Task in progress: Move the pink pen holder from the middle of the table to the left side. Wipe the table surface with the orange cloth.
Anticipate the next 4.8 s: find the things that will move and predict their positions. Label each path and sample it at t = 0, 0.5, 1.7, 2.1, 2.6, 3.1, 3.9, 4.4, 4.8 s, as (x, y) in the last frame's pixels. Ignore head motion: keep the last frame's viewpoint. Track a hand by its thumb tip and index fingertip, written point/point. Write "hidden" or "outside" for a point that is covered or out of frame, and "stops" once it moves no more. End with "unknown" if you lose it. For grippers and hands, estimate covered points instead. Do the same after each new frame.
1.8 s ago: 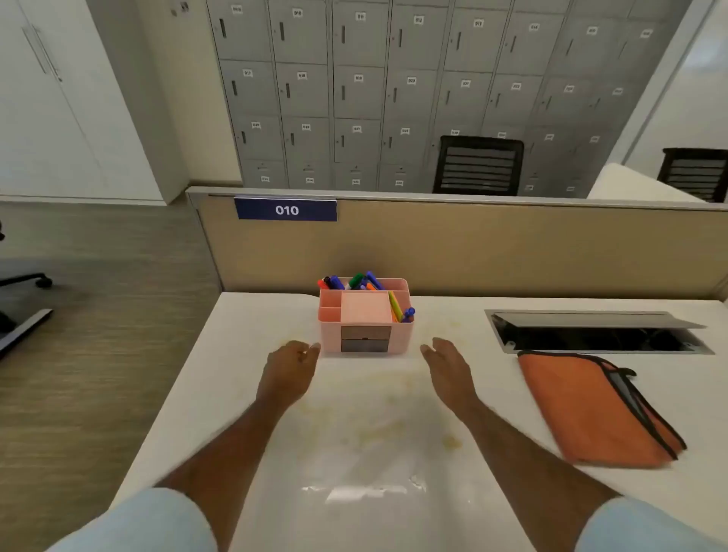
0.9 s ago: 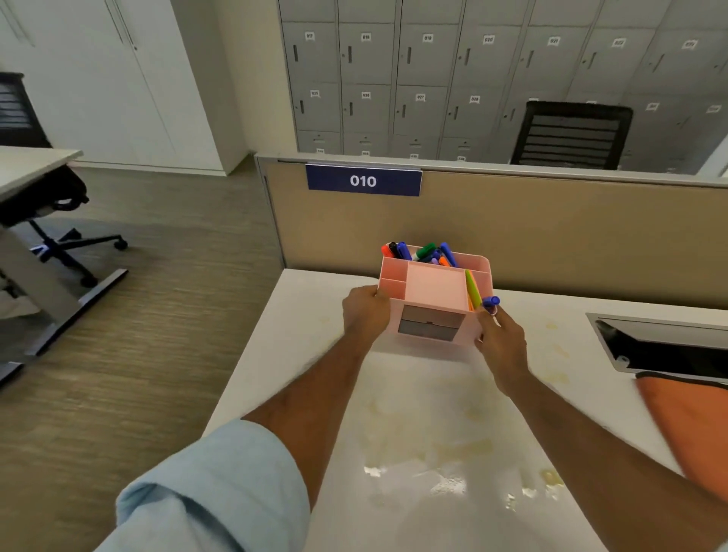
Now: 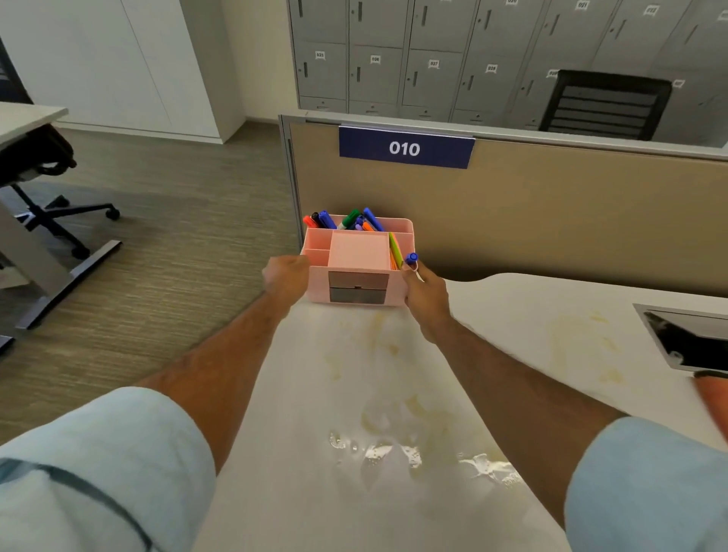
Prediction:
orange cloth with dark trim: (714, 398) (714, 398) outside outside (711, 430) (647, 364) (547, 368) (619, 392) (498, 343)
left hand: (300, 263)/(310, 266) (303, 256)/(308, 269) (524, 443)/(530, 428) outside outside (711, 352)/(676, 325) (436, 396)/(433, 386) (430, 382)/(434, 369) (444, 391)/(451, 375)
right hand: (402, 262)/(404, 261) (435, 269)/(446, 266) outside outside outside outside (518, 363)/(549, 340) (591, 371)/(617, 351) (502, 356)/(502, 328)

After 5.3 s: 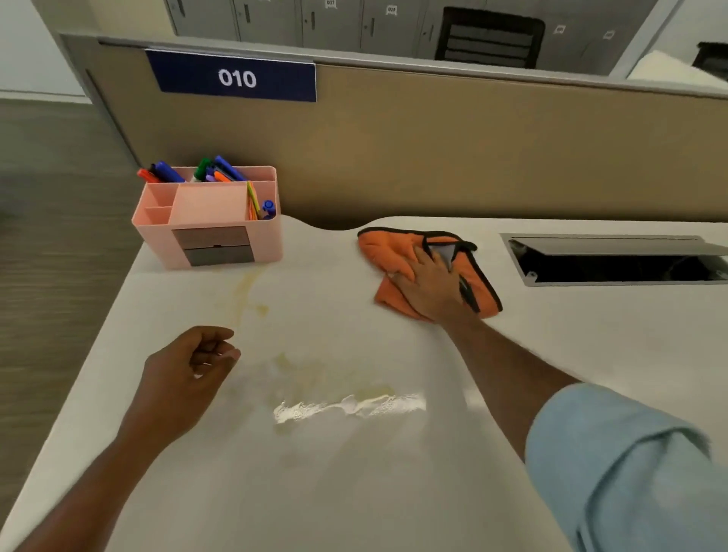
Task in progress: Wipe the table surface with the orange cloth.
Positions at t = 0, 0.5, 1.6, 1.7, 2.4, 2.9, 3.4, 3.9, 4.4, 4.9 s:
orange cloth with dark trim: (430, 273) (450, 388) (282, 440) (279, 504) (270, 433) (437, 367) (336, 466) (280, 332) (328, 311) (362, 349)
left hand: (232, 352)/(233, 335) (194, 367)/(193, 350) (155, 433)/(155, 407) (153, 441)/(153, 415) (123, 502)/(116, 462) (102, 529)/(96, 482) (105, 493)/(109, 434) (135, 458)/(129, 401) (126, 398)/(126, 352) (102, 401)/(110, 358)
right hand: (391, 272)/(404, 249) (411, 404)/(405, 363) (203, 510)/(205, 446) outside/(200, 540) (179, 510)/(190, 439) (371, 379)/(396, 336) (257, 536)/(245, 478) (199, 355)/(213, 310) (242, 312)/(276, 274) (286, 360)/(297, 322)

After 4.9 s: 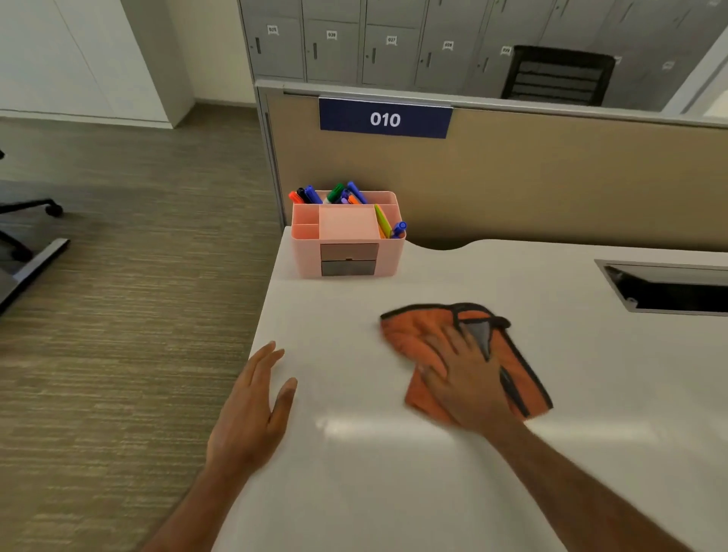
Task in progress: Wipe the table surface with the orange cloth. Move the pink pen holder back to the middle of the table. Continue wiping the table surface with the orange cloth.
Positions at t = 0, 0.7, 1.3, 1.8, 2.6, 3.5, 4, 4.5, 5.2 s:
pink pen holder: (348, 234) (348, 234) (345, 234) (402, 252) (482, 252) stops
orange cloth with dark trim: (466, 361) (458, 373) (451, 390) (450, 389) (450, 389) (390, 330) (332, 306) (343, 279) (341, 366)
left hand: (292, 382)/(283, 348) (307, 238)/(302, 238) (294, 237)/(290, 238) (348, 240)/(353, 240) (443, 244)/(434, 240) (263, 390)/(234, 375) (259, 395)/(243, 378) (260, 393)/(244, 370) (245, 397)/(237, 374)
right hand: (424, 362)/(424, 329) (420, 368)/(417, 341) (448, 344)/(452, 330) (469, 244)/(455, 249) (544, 235)/(533, 239) (365, 315)/(363, 296) (298, 315)/(284, 291) (303, 286)/(301, 260) (310, 390)/(298, 359)

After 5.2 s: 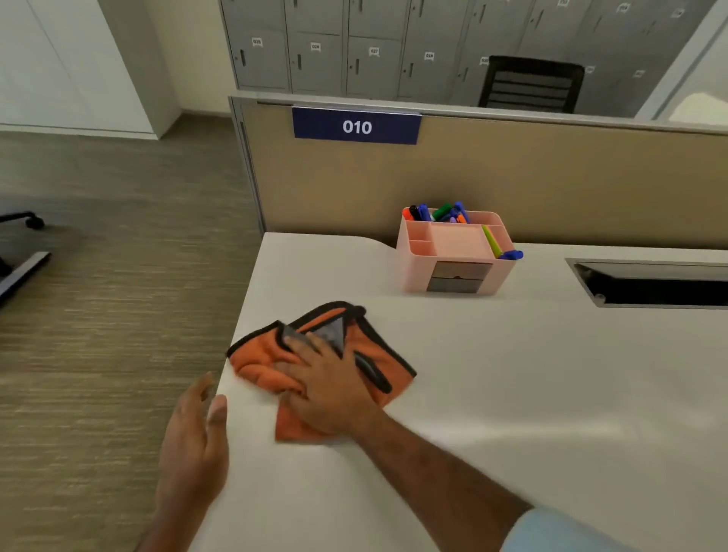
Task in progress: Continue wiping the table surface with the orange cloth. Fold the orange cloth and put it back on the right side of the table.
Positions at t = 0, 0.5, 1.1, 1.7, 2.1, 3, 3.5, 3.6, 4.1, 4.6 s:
orange cloth with dark trim: (321, 368) (521, 449) outside (558, 524) (634, 510) outside outside outside (695, 379) (691, 368)
left hand: (220, 398)/(214, 377) (259, 419)/(254, 388) (349, 469)/(335, 430) (555, 524)/(502, 477) outside/(574, 512) outside outside outside outside (699, 442)/(697, 421)
right hand: (287, 391)/(275, 361) (492, 447)/(482, 404) outside outside/(536, 525) (635, 523)/(618, 480) outside outside outside outside (680, 382)/(686, 348)

